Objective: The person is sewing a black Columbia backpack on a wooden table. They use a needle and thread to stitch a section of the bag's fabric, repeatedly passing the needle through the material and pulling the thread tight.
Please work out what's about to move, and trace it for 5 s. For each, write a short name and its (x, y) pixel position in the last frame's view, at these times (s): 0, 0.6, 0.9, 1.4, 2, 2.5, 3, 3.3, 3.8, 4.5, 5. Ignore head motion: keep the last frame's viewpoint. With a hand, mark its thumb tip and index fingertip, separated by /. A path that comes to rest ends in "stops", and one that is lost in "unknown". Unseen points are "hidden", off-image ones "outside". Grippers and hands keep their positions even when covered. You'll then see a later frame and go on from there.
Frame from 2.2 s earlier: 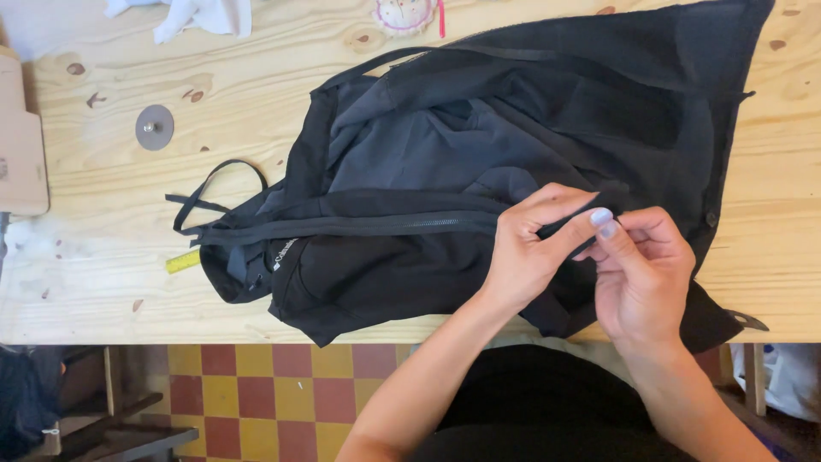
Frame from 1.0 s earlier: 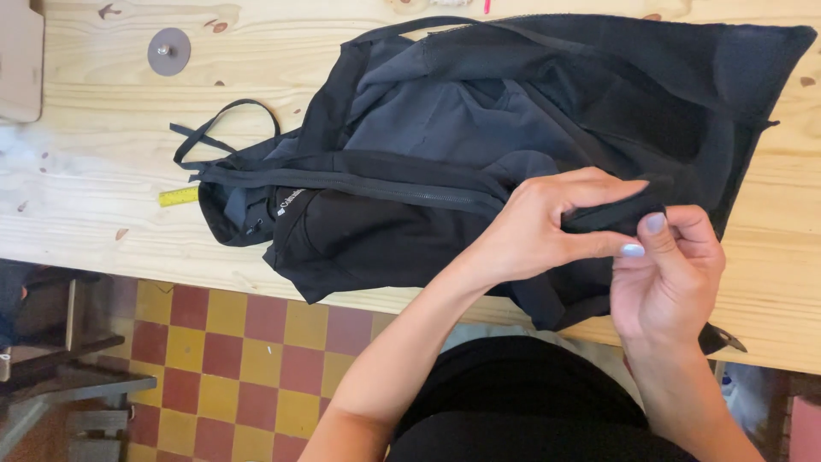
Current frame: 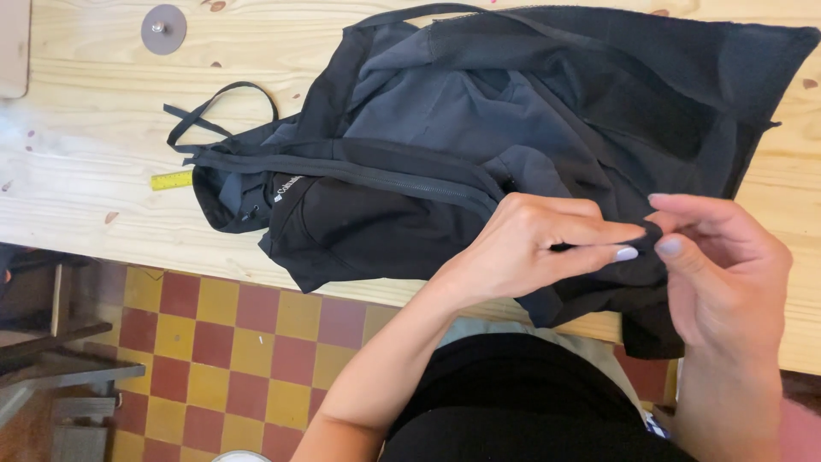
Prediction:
black Columbia jacket: (507, 160) (494, 154) (490, 148) (483, 149) (468, 158) (471, 162) (489, 178) (488, 178) (490, 171) (479, 173) (471, 172)
long dark zipper: (423, 187) (402, 181) (390, 184) (428, 188) (418, 191) (416, 190) (413, 191) (412, 191) (426, 191) (438, 198) (431, 198)
left hand: (613, 251)/(642, 234) (504, 169)/(507, 183) (501, 164)/(505, 176) (571, 289)/(586, 281) (572, 273)/(577, 270) (576, 277)/(588, 277) (581, 304)/(615, 294) (599, 291)/(612, 292) (603, 270)/(629, 269) (592, 322)/(592, 320) (599, 296)/(607, 288)
right hand: (659, 239)/(667, 199) (567, 212)/(553, 176) (548, 213)/(551, 182) (626, 248)/(584, 232) (613, 253)/(619, 240) (597, 297)/(587, 281) (606, 275)/(606, 283) (617, 285)/(600, 289) (637, 295)/(658, 256) (647, 290)/(624, 254) (658, 274)/(649, 258)

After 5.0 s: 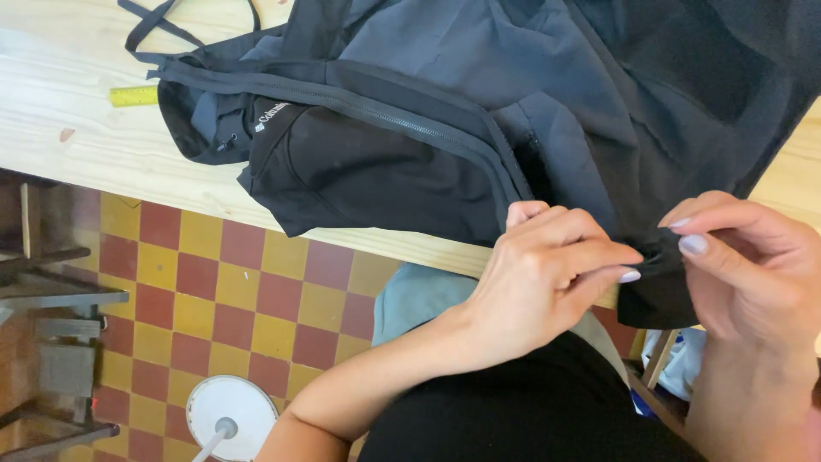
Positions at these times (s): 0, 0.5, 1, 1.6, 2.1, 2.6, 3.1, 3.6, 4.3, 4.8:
black Columbia jacket: (494, 109) (496, 108) (498, 105) (492, 105) (491, 102) (487, 105) (490, 107) (500, 111) (494, 93) (505, 102)
long dark zipper: (443, 137) (444, 137) (441, 138) (436, 136) (435, 137) (432, 135) (435, 139) (411, 155) (329, 123) (379, 214)
left hand: (627, 267)/(638, 258) (634, 264)/(633, 258) (637, 253)/(627, 256) (624, 242)/(637, 236) (621, 233)/(638, 227) (617, 234)/(643, 219) (576, 245)/(561, 208) (501, 246)/(500, 173) (272, 70)/(304, 88) (615, 194)/(614, 143)
right hand: (691, 245)/(685, 228) (686, 244)/(683, 230) (677, 242)/(668, 224) (704, 230)/(681, 199) (649, 246)/(653, 214) (649, 239)/(652, 205) (721, 210)/(741, 190) (771, 190)/(779, 171) (704, 144)/(722, 140) (651, 163)/(669, 157)

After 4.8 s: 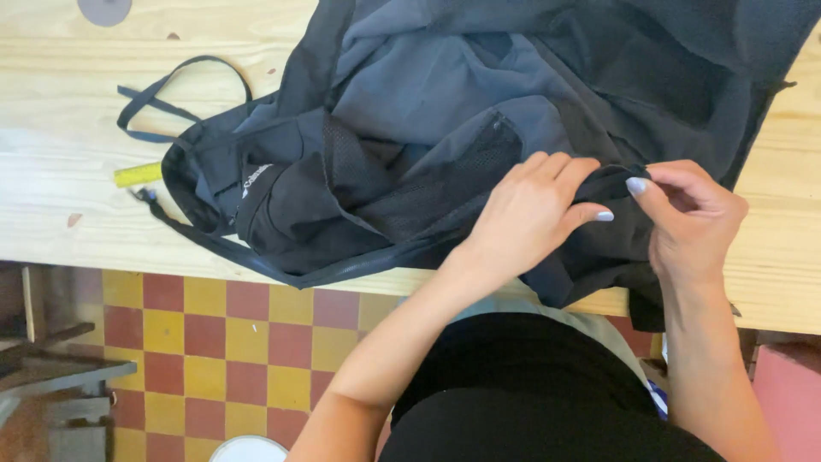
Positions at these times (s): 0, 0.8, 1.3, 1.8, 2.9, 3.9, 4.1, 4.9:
black Columbia jacket: (488, 141) (487, 143) (483, 142) (485, 146) (464, 147) (462, 129) (457, 125) (452, 121)
long dark zipper: (385, 259) (380, 259) (382, 259) (378, 258) (352, 270) (349, 253) stops
left hand: (605, 214)/(595, 168) (584, 198)/(559, 185) (575, 181)/(545, 201) (574, 192)/(569, 173) (554, 194)/(560, 191) (539, 156)/(522, 173) (539, 160)/(531, 166) (510, 143)/(503, 145)
right hand: (633, 178)/(648, 172) (627, 173)/(641, 164) (619, 174)/(630, 168) (617, 176)/(628, 168) (593, 196)/(605, 188) (580, 161)/(591, 152) (576, 160)/(588, 151) (573, 152)/(587, 141)

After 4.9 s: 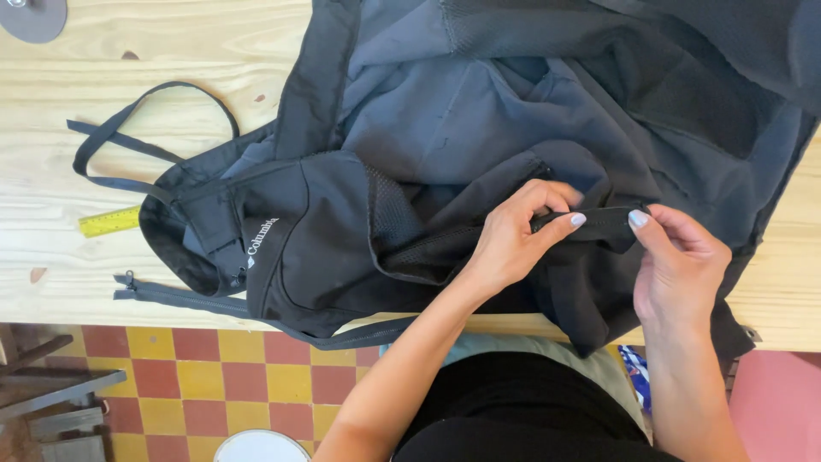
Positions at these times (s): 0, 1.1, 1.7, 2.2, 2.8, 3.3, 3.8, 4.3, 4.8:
black Columbia jacket: (494, 173) (470, 152) (471, 155) (476, 160) (489, 171) (501, 176) (505, 176) (504, 176) (510, 179)
long dark zipper: (381, 332) (369, 329) (364, 329) (369, 332) (379, 338) (392, 341) (396, 341) stops
sewing pin with white head: hidden hidden hidden hidden (623, 265) (645, 252) (653, 267) (669, 271) (699, 247)
left hand: (577, 219)/(565, 218) (570, 205)/(543, 209) (573, 209)/(546, 215) (579, 213)/(549, 218) (593, 245)/(560, 252) (609, 257)/(573, 263) (599, 246)/(564, 253) (607, 260)/(569, 265) (600, 250)/(568, 259)
right hand: (635, 212)/(650, 198) outside outside outside (651, 260)/(641, 262) (669, 256)/(666, 251) (676, 267)/(671, 266) (692, 269)/(689, 260) (735, 247)/(729, 238)

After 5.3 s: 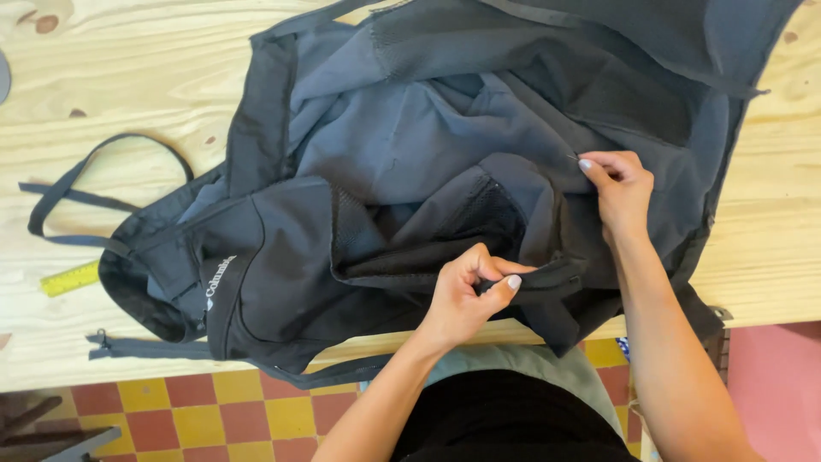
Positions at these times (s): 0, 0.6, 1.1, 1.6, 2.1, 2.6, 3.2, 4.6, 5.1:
black Columbia jacket: (455, 186) (455, 188) (448, 183) (446, 183) (441, 177) (438, 188) (429, 233) (423, 239) (420, 242)
long dark zipper: (346, 371) (351, 364) (349, 359) (346, 355) (342, 359) (346, 363) (318, 405) (306, 406) (306, 407)
sewing pin with white head: (573, 157) (596, 147) stops
left hand: (519, 280)/(500, 286) (525, 269)/(495, 281) (531, 285)/(508, 288) (562, 278)/(566, 256) (558, 278)/(566, 264) (550, 309)/(553, 302) (531, 349)/(522, 341) (514, 363)/(516, 338) (523, 369)/(511, 347)
right hand: (579, 163)/(585, 154) (595, 267)/(598, 252) (592, 277)/(590, 238) (594, 274)/(598, 237) (595, 287)/(571, 258) (573, 340)/(594, 316) (556, 349)/(558, 343) (553, 335)/(558, 323) (571, 334)/(580, 324)

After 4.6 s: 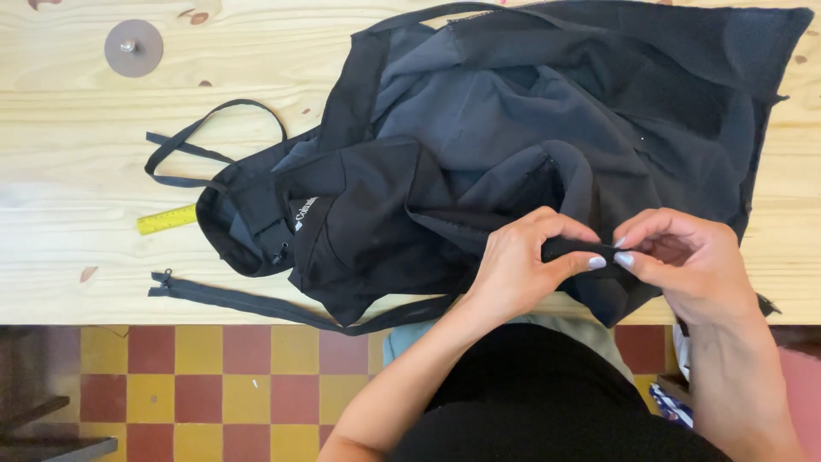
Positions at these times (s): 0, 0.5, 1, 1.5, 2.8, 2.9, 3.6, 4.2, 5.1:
long dark zipper: (385, 318) (387, 316) (398, 316) (406, 321) (398, 313) (397, 315) (399, 320) (402, 321) (392, 322)
left hand: (596, 257)/(595, 239) (607, 255)/(595, 238) (593, 285)/(571, 251) (550, 291)/(582, 277) (635, 296)/(600, 266) (632, 286)/(608, 261) (613, 274)/(589, 267) (609, 266)/(622, 259) (647, 269)/(621, 271)
right hand: (622, 260)/(627, 247) (641, 255)/(650, 245) (659, 257)/(664, 247) (696, 253)/(708, 246) (693, 261)/(701, 255) (695, 261)/(701, 254) (674, 269)/(675, 265) (677, 269)/(680, 269) (666, 270)/(670, 266)

